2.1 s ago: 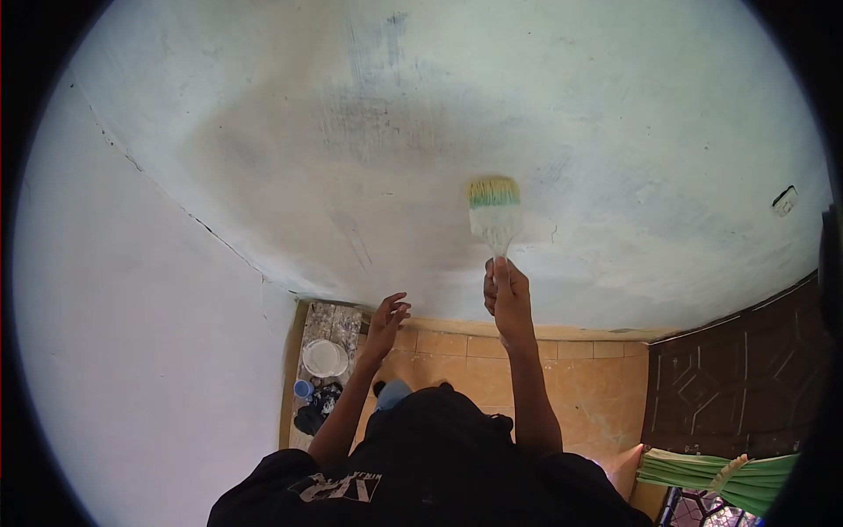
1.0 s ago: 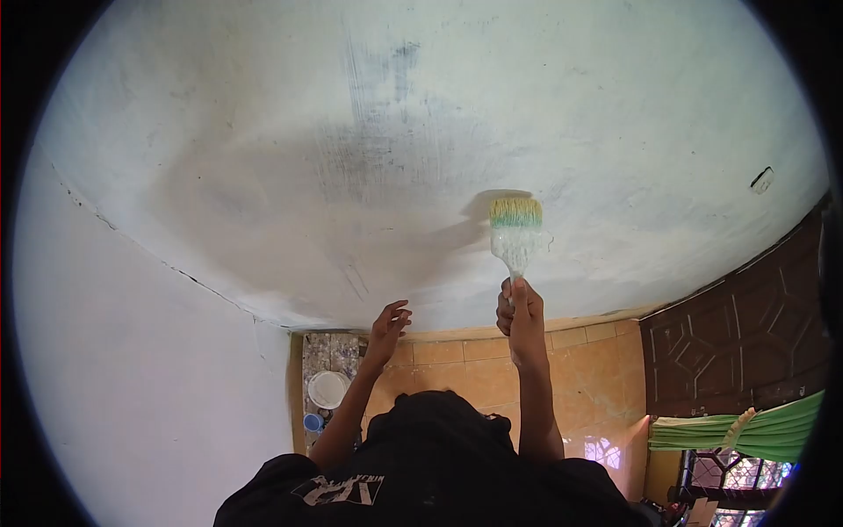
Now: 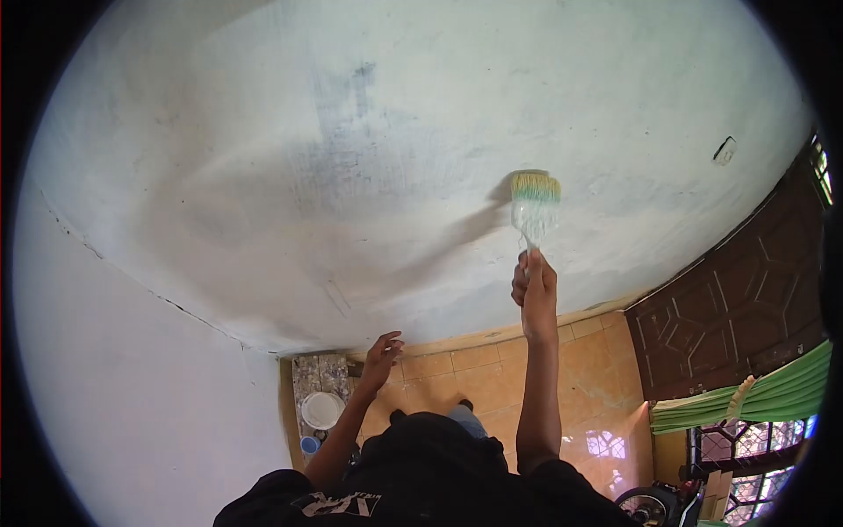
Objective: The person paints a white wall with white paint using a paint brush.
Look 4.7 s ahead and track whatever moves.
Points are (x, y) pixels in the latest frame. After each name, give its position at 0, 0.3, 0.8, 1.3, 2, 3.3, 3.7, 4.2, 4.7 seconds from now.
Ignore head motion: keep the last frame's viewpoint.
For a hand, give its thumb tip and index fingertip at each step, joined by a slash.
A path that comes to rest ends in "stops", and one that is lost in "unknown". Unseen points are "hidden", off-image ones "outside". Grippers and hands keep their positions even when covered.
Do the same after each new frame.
paint brush with yellow-green bristles: (533, 221) (491, 280) (511, 252) (507, 242) (532, 227) (564, 213) (517, 308) (582, 207) (510, 304)
left hand: (399, 344)/(399, 334) (411, 328)/(411, 319) (428, 323)/(427, 313) (438, 322)/(436, 314) (436, 325)/(434, 317) (468, 318)/(466, 311) (465, 321)/(468, 323) (465, 323)/(465, 322) (452, 313)/(453, 315)
right hand: (535, 251)/(522, 273) (495, 300)/(487, 316) (523, 277)/(516, 297) (512, 267)/(506, 288) (543, 259)/(533, 280) (569, 239)/(561, 261) (521, 319)/(517, 330) (588, 234)/(578, 255) (515, 315)/(510, 327)

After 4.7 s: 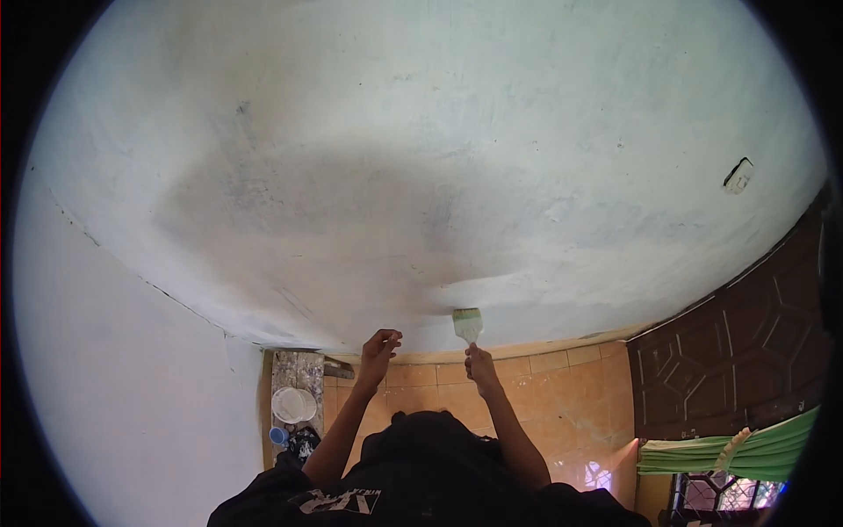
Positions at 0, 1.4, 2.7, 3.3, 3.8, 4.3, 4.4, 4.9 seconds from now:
paint brush with yellow-green bristles: (469, 331) (540, 241) (529, 290) (537, 276) (502, 308) (492, 285) (502, 251) (458, 312)
left hand: (395, 335)/(399, 336) (408, 353)/(411, 352) (446, 327)/(434, 310) (446, 325)/(430, 307) (438, 326)/(422, 309) (430, 333)/(416, 315) (426, 334)/(414, 316) (393, 349)/(383, 331)
right hand: (473, 344)/(466, 356) (537, 271)/(520, 294) (532, 310)/(522, 330) (547, 304)/(538, 325) (506, 327)/(501, 344) (504, 312)/(496, 332) (514, 288)/(502, 309) (460, 332)/(453, 346)

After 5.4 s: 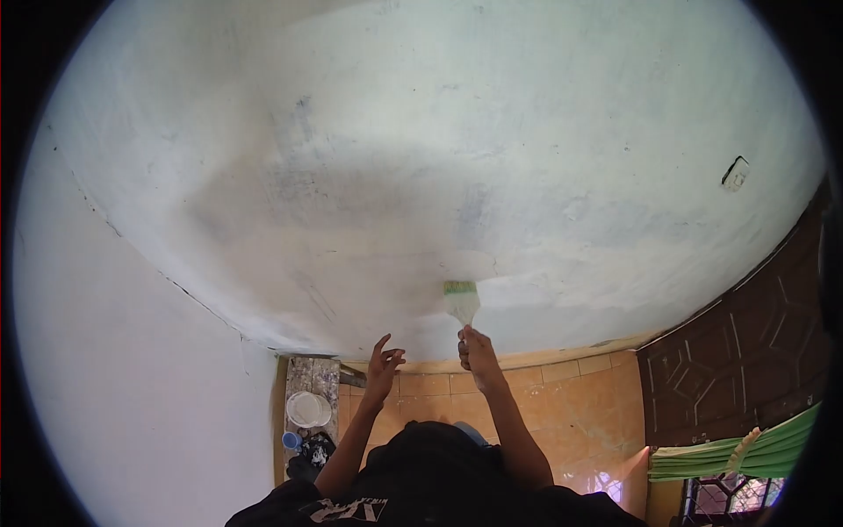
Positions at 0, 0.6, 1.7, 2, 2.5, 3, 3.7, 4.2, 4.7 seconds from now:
paint brush with yellow-green bristles: (462, 307) (473, 263) (434, 266) (417, 327) (392, 243) (400, 306) (361, 208) (388, 282) (384, 204)
left hand: (401, 353)/(390, 337) (411, 341)/(400, 325) (360, 340)/(353, 326) (344, 346)/(341, 334) (344, 342)/(343, 330) (341, 344)/(341, 333) (334, 348)/(337, 338) (333, 344)/(337, 335) (332, 352)/(335, 343)
right hand: (467, 325)/(461, 340) (476, 287)/(468, 307) (436, 290)/(428, 310) (419, 343)/(415, 357) (398, 277)/(387, 297) (399, 324)/(394, 340) (366, 238)/(363, 269) (390, 302)/(384, 322) (386, 239)/(382, 270)

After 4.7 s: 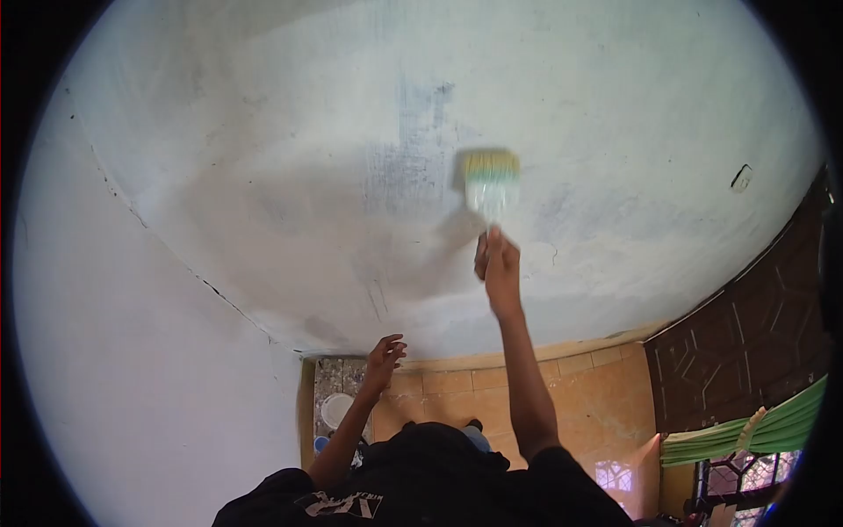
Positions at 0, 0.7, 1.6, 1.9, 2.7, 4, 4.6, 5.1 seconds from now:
paint brush with yellow-green bristles: (493, 196) (468, 300) (502, 269) (500, 305) (515, 267) (532, 270) (520, 268) (500, 274)
left hand: (400, 346)/(400, 338) (411, 336)/(411, 327) (415, 334)/(414, 326) (425, 334)/(424, 325) (448, 328)/(446, 321) (474, 338)/(469, 331) (449, 334)/(444, 326) (412, 329)/(408, 319)
right hand: (496, 228)/(487, 258) (474, 318)/(472, 337) (504, 285)/(498, 307) (509, 323)/(499, 337) (511, 283)/(508, 302) (534, 288)/(526, 304) (530, 298)/(521, 313) (498, 294)/(490, 313)

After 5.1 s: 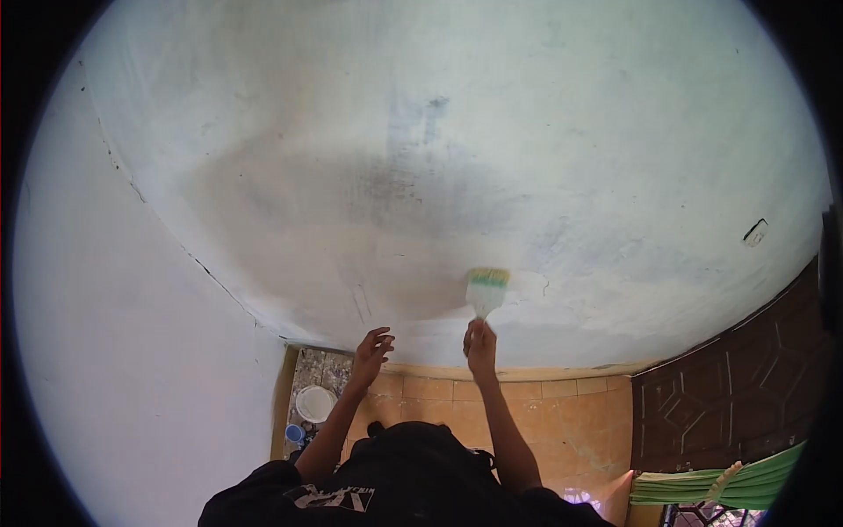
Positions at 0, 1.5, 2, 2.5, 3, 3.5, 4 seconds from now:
paint brush with yellow-green bristles: (486, 299) (405, 318) (409, 226) (391, 321) (395, 215) (373, 302) (402, 207)
left hand: (390, 340)/(388, 329) (350, 341)/(349, 329) (350, 337)/(353, 328) (338, 337)/(342, 329) (338, 336)/(342, 328) (325, 339)/(329, 333) (333, 342)/(337, 333)
right hand: (480, 319)/(470, 337) (406, 337)/(400, 348) (401, 258)/(391, 274) (392, 337)/(386, 345) (385, 250)/(379, 265) (376, 324)/(369, 331) (391, 244)/(386, 258)

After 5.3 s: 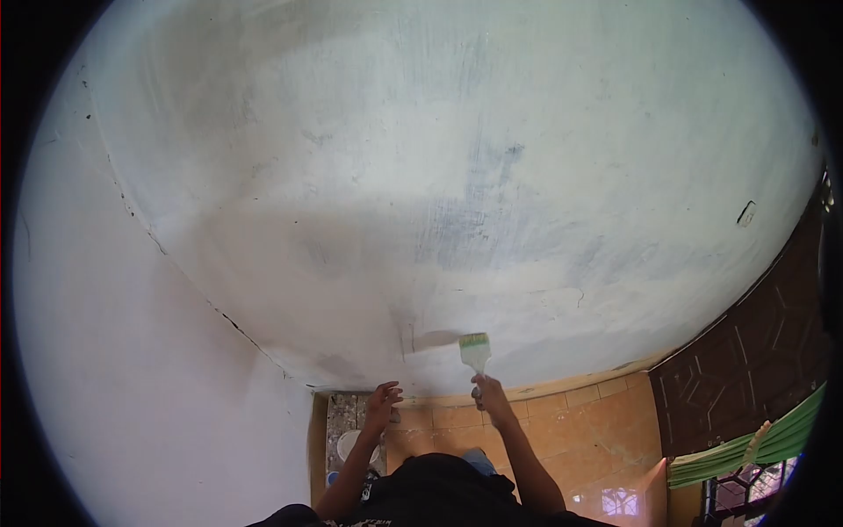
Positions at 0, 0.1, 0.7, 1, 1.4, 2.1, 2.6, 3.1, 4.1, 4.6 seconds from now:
paint brush with yellow-green bristles: (476, 357) (483, 343) (518, 293) (493, 351) (532, 250) (505, 349) (544, 263) (516, 343) (533, 352) (602, 264)
left hand: (395, 392)/(397, 384) (397, 389)/(398, 381) (411, 383)/(413, 377) (413, 387)/(415, 380) unknown
right hand: (478, 372)/(473, 383) (490, 362)/(483, 371) (518, 321)/(507, 336) (494, 370)/(488, 382) (549, 285)/(533, 309) (508, 364)/(499, 376) (545, 295)/(530, 312) (520, 361)/(513, 373) (537, 368)/(530, 378) (604, 288)/(592, 302)

